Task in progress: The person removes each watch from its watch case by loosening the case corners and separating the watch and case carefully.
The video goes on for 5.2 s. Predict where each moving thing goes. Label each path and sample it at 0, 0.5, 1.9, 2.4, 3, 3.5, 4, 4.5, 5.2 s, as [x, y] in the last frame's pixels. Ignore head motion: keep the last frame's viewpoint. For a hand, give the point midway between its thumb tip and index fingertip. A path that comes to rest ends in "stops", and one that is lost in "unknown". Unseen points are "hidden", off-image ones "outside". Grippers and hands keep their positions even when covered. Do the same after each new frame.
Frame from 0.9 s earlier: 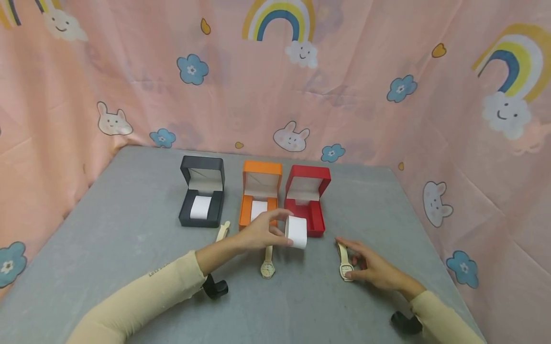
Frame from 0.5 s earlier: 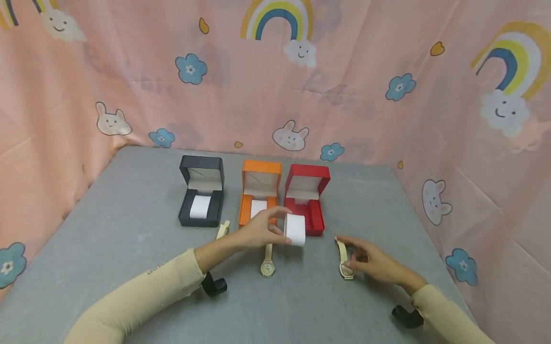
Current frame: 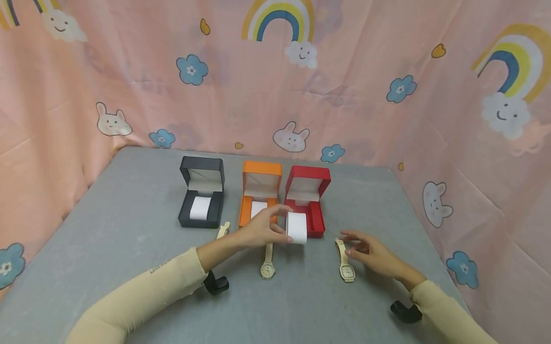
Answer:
white watch cushion: [296, 228] [299, 225] [304, 215] [306, 212] [306, 213] [307, 215] stops
left hand: [301, 225] [303, 221] [309, 212] [311, 211] [311, 211] [313, 211] [313, 212] [315, 212] [317, 215]
right hand: [349, 241] [346, 234] [345, 222] [346, 220] [344, 218] stops

